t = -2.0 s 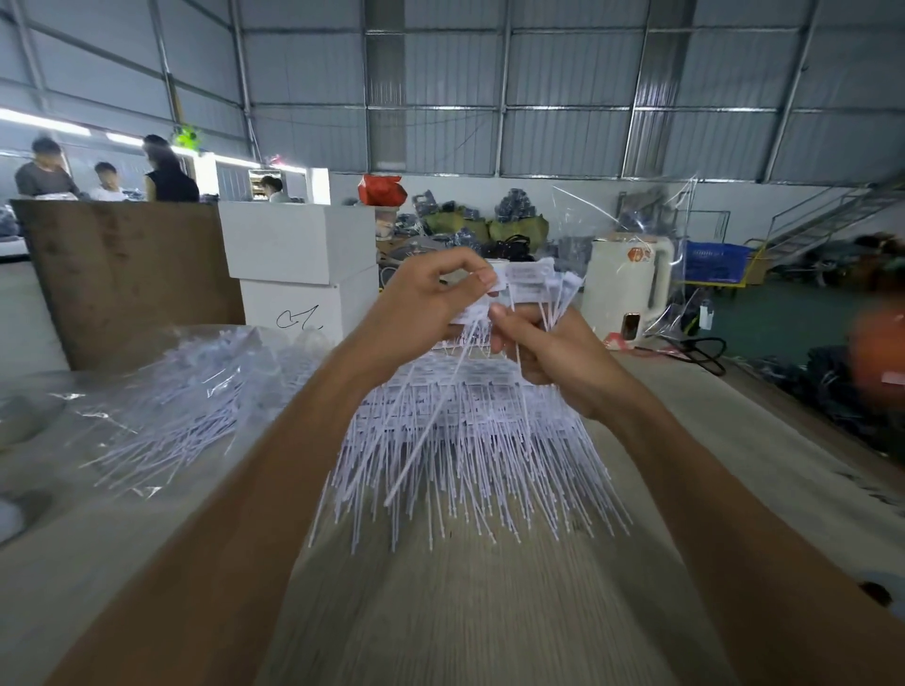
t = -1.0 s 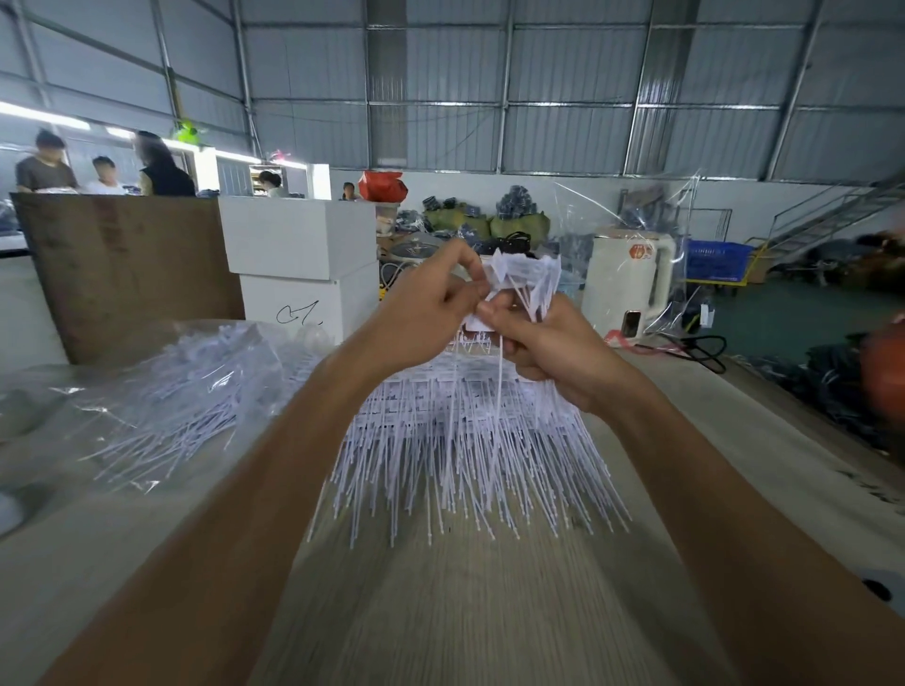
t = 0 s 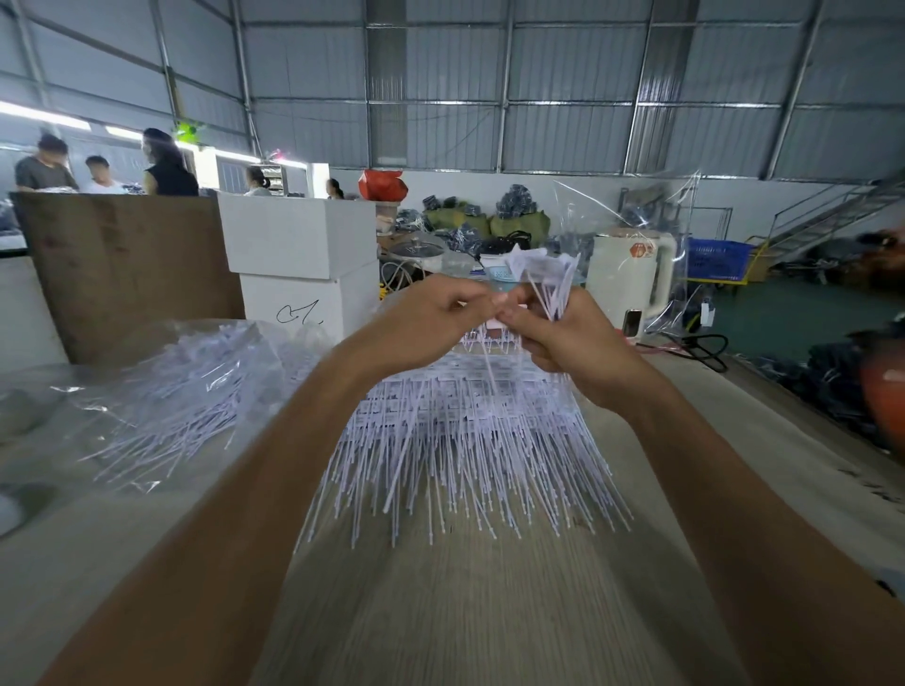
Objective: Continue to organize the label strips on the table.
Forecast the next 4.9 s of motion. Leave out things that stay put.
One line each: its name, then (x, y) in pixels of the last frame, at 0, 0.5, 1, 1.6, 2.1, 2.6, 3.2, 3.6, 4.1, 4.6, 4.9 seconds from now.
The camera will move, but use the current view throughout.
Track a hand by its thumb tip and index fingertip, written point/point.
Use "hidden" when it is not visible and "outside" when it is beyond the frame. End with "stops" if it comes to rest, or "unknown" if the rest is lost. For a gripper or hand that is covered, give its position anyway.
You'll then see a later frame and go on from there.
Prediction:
bunch of white label ties: (546, 286) (522, 299) (570, 291) (522, 289) (537, 272) (538, 261) (533, 291) (503, 293) (565, 288) (559, 298) (553, 292)
left hand: (504, 292)/(523, 325) (481, 268)/(474, 300) (523, 345)/(516, 326) (485, 343)/(476, 321) (481, 274)/(475, 273) (468, 267)/(473, 277) (454, 227)/(461, 229) (448, 236)/(448, 238) (482, 276)/(487, 301) (529, 345)/(532, 375) (517, 324)/(528, 348)
right hand: (493, 310)/(501, 322) (482, 315)/(473, 349) (543, 298)/(529, 303) (483, 328)/(490, 328) (485, 312)/(491, 299) (484, 292)/(496, 286) (496, 297)/(499, 338) (479, 303)/(460, 338) (518, 276)/(494, 304) (524, 270)/(480, 306) (501, 276)/(468, 302)

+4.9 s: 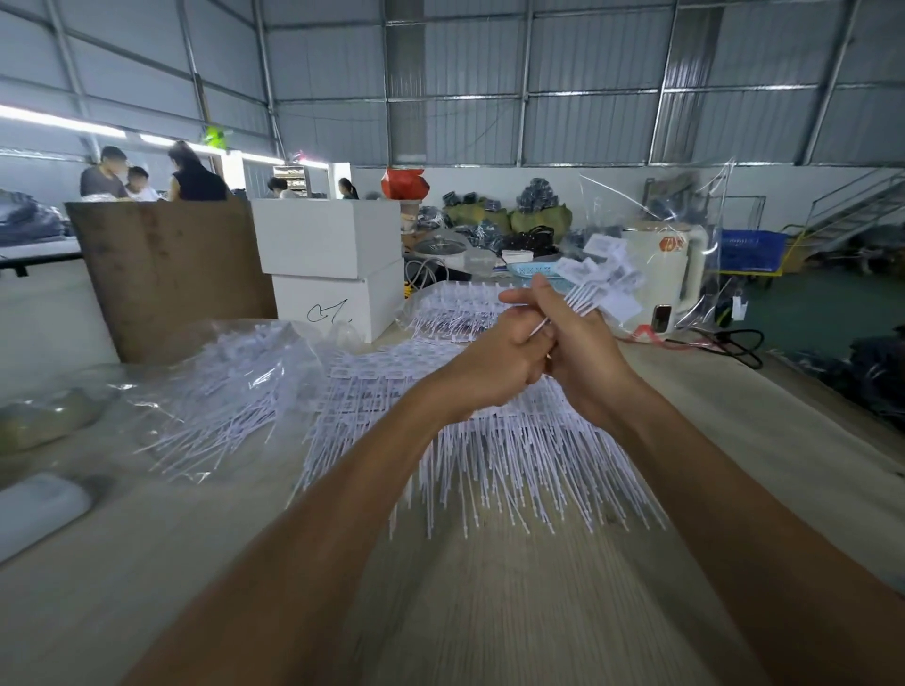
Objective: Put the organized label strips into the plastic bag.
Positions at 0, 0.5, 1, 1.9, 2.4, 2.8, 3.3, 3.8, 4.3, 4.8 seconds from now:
bunch of white label ties: (588, 290) (132, 349) (202, 406) hidden hidden hidden hidden hidden hidden hidden
strip of white label ties: hidden hidden hidden hidden hidden (471, 391) (479, 384) (475, 371) (475, 365) (496, 362)
left hand: (552, 322)/(563, 346) (111, 383)/(137, 396) (182, 425)/(188, 445) unknown
right hand: (534, 275)/(501, 301) (217, 419)/(216, 335) (261, 305)/(262, 312) (581, 457)/(582, 432) (625, 453)/(619, 437) (633, 439)/(618, 440) (646, 427)/(633, 417) (629, 415)/(629, 408) (630, 402)/(632, 410) (662, 401)/(659, 409)

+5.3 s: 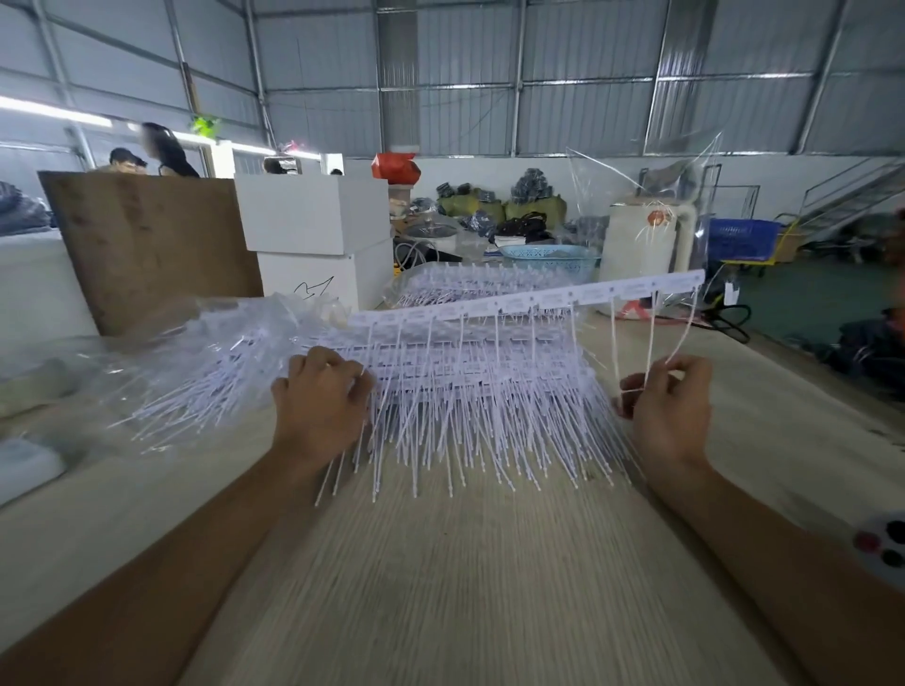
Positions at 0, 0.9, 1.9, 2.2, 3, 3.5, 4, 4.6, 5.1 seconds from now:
strip of white label ties: (509, 308) (481, 293) (475, 328) (471, 335) (472, 335) (484, 329) (486, 299) (498, 332) (495, 325)
left hand: (362, 377)/(360, 386) (326, 334)/(350, 336) (324, 347)/(343, 332) (383, 377)/(362, 318) (467, 390)/(475, 344) (460, 389)/(484, 338) (481, 373)/(485, 326) (486, 417)/(459, 336) (470, 377)/(443, 334)
right hand: (668, 363)/(664, 365) (631, 346)/(605, 351) (656, 337)/(637, 338) (623, 351)/(614, 344) (510, 374)/(502, 380) (523, 371)/(517, 373) (586, 309)/(585, 306) (608, 327)/(596, 314) (616, 374)/(611, 373)

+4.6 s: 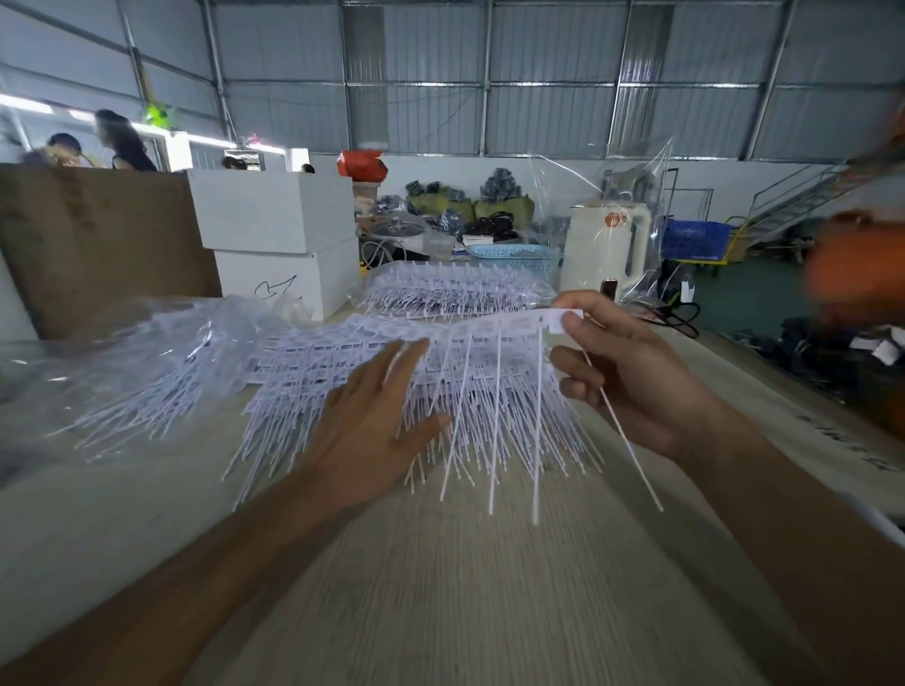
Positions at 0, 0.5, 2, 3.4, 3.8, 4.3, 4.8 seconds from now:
strip of white label ties: (460, 330) (458, 323) (433, 377) (423, 397) (424, 387) (420, 396) (432, 411)
small bunch of white label ties: hidden hidden hidden hidden hidden (543, 326) (474, 364)
left hand: (448, 413)/(421, 334) (432, 374)/(404, 333) (422, 352)/(415, 393) (439, 337)/(425, 395) (430, 324)/(415, 380) (438, 340)/(437, 393) (462, 368)/(460, 355)
right hand: (561, 324)/(550, 312) (573, 369)/(568, 368) (518, 346)/(517, 352) (499, 351)/(473, 350) (476, 350)/(465, 351) (532, 319)/(523, 329) (464, 355)/(447, 361)

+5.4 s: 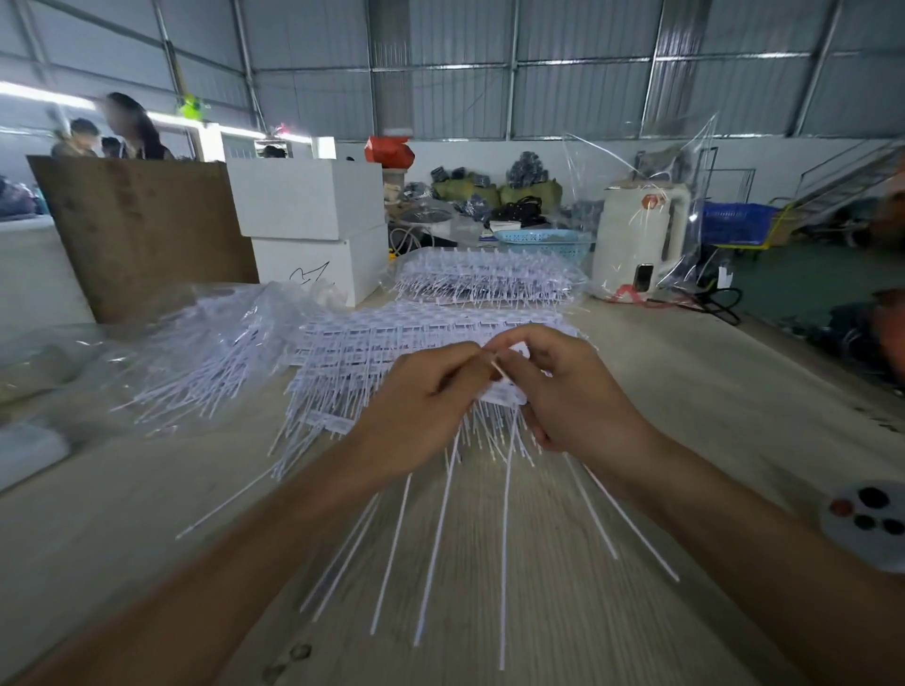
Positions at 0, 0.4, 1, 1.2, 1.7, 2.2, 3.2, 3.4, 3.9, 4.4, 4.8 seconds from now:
strip of white label ties: (478, 393) (482, 394) (480, 400) (478, 392) (482, 396) (477, 390) (470, 384) (462, 385) (472, 392) (470, 389) (457, 375)
small bunch of white label ties: (519, 354) (525, 340) (535, 351) (556, 317) (613, 315) (574, 305) (505, 368) (525, 350) (535, 307) (533, 331) (545, 319)
left hand: (493, 354)/(499, 390) (498, 364)/(510, 380) (493, 355)/(509, 350) (483, 351)/(495, 367) (488, 355)/(500, 376) (478, 348)/(482, 360) (478, 353)/(481, 395) (486, 354)/(470, 404) (498, 348)/(517, 327) (491, 337)/(496, 365) (461, 318)/(487, 338)
right hand: (506, 347)/(489, 360) (501, 333)/(496, 340) (532, 357)/(533, 385) (557, 322)/(539, 339) (573, 332)/(562, 329) (524, 318)/(506, 360) (504, 383)/(502, 372) (538, 346)/(525, 334) (491, 343)/(511, 320) (491, 384)/(506, 392) (516, 335)/(516, 389)

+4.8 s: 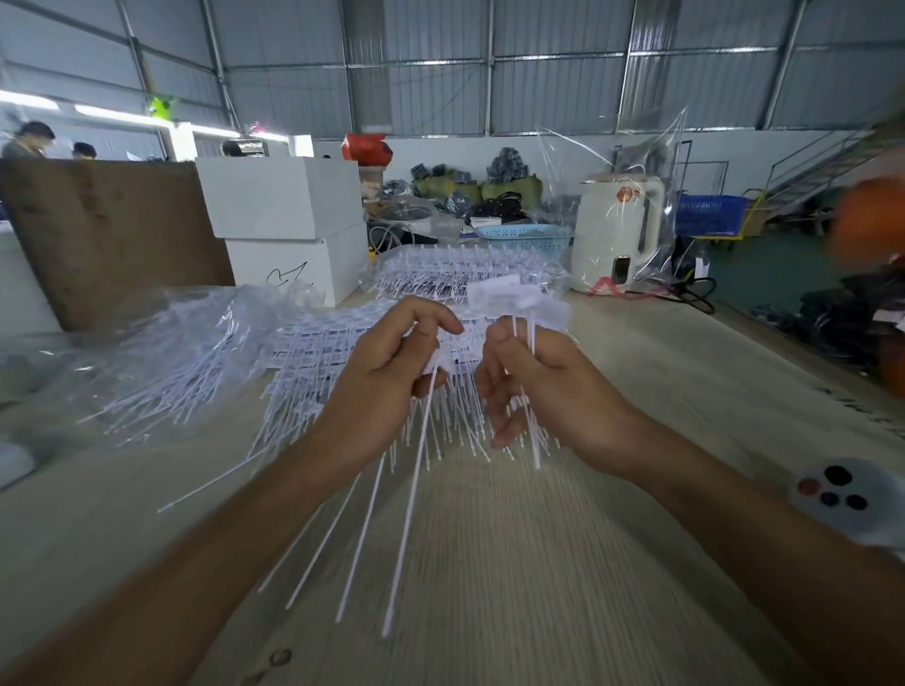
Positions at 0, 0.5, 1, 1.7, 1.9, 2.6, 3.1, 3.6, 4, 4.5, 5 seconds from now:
strip of white label ties: (431, 371) (440, 380) (452, 380) (444, 385) (428, 377) (435, 378) (433, 387) (415, 410) (428, 395) stops
small bunch of white label ties: (518, 311) (526, 300) (537, 297) (532, 291) (502, 344) (518, 303) (500, 334) (509, 324) (493, 344) (583, 281) (521, 311)
left hand: (434, 313)/(461, 332) (450, 341)/(459, 369) (462, 348)/(444, 389) (462, 359)/(471, 379) (446, 339)/(456, 359) (444, 376)/(459, 351) (450, 357)/(450, 381) (444, 363)/(457, 396) (460, 371)/(463, 395) (447, 390)/(468, 376) (439, 360)/(440, 394)
right hand: (490, 328)/(491, 382) (464, 360)/(473, 366) (480, 379)/(481, 380) (471, 376)/(477, 356) (480, 374)/(512, 427) (491, 335)/(494, 385) (467, 369)/(470, 402) (470, 369)/(483, 397) (479, 369)/(508, 420) (557, 316)/(563, 357) (480, 367)/(489, 399)

